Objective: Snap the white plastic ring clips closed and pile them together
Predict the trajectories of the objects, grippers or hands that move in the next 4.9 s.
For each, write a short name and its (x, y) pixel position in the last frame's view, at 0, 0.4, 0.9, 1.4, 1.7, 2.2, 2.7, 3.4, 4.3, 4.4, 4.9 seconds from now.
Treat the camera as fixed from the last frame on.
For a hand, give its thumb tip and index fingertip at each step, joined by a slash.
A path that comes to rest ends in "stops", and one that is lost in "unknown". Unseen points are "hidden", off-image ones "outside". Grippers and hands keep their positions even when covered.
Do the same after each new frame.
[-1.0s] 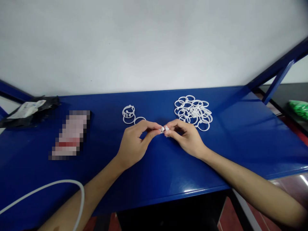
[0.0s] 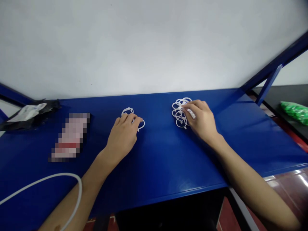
white plastic ring clip: (189, 111) (195, 108) hidden hidden hidden hidden hidden hidden hidden hidden hidden
white plastic ring clip: (140, 124) (141, 125) (159, 130) (161, 136) (163, 133) (199, 121) (194, 118) hidden hidden hidden hidden
white plastic ring clip: (128, 120) (128, 120) (128, 120) (128, 120) (128, 120) (132, 119) (133, 119) (160, 134) (164, 135) (165, 136) (169, 129)
left hand: (132, 127)/(143, 122) (140, 129)/(141, 130) (154, 132)/(156, 132) (155, 137)/(159, 140) (155, 134)/(159, 131) (135, 124)/(131, 125) (134, 120)/(132, 122) (156, 132)/(159, 125) (164, 143)/(169, 143) (162, 140)/(167, 139) (134, 118)/(133, 112)
right hand: (184, 109)/(181, 108) (193, 104)/(189, 104) (163, 136)/(155, 131) (164, 139)/(162, 143) (167, 133)/(164, 134) (193, 120)/(193, 122) (191, 115)/(190, 116) (164, 136)/(165, 136) (166, 143)/(166, 144) (165, 142)/(165, 140) (169, 134)/(168, 132)

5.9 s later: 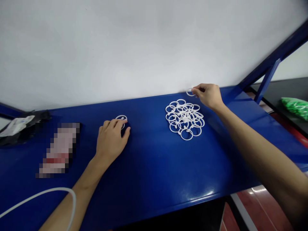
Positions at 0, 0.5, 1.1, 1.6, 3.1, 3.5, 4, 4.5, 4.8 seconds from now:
white plastic ring clip: (191, 92) (189, 93) (189, 94) (194, 95) (192, 94) (198, 113) hidden hidden hidden
white plastic ring clip: (122, 121) (122, 121) (122, 121) (122, 121) (123, 123) (123, 119) (145, 133) (153, 142) (153, 147)
left hand: (128, 127)/(126, 121) (129, 127)/(126, 121) (129, 128)/(126, 121) (129, 128)/(126, 121) (126, 128)/(126, 124) (126, 124)/(125, 125) (141, 133)/(143, 129) (150, 142)/(153, 140) (149, 146)/(155, 146)
right hand: (194, 90)/(192, 92) (191, 91)/(190, 93) (189, 90)/(189, 94) (196, 90)/(195, 94) (194, 91)/(193, 93) (196, 115)/(196, 115) (183, 129)/(178, 126) (154, 147)/(155, 147) (157, 149)/(155, 150)

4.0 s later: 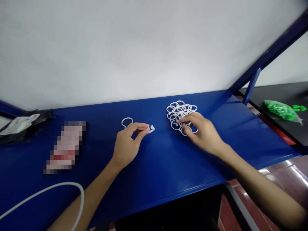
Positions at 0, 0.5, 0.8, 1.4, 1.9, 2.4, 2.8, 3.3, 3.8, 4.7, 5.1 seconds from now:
white plastic ring clip: (149, 130) (157, 137) (158, 141) (166, 127) (188, 116) hidden hidden hidden hidden hidden hidden
white plastic ring clip: (127, 123) (127, 123) (127, 123) (127, 123) (129, 124) (158, 139) (158, 142) (174, 120) (180, 118) hidden hidden
left hand: (147, 129)/(148, 126) (155, 137)/(157, 135) (155, 140)/(160, 140) (139, 130)/(148, 121) (130, 127)/(131, 127) (156, 139)/(157, 141) (155, 141)/(160, 143) (153, 136)/(153, 125) (149, 134)/(147, 125) stops
right hand: (184, 125)/(180, 123) (159, 140)/(160, 142) (162, 143)/(160, 144) (167, 131)/(167, 132) (184, 115)/(184, 113) (162, 139)/(158, 139) (162, 143)/(160, 146) (173, 124)/(171, 124) (178, 119)/(178, 114) (159, 152)/(154, 143) (159, 153)/(154, 143)

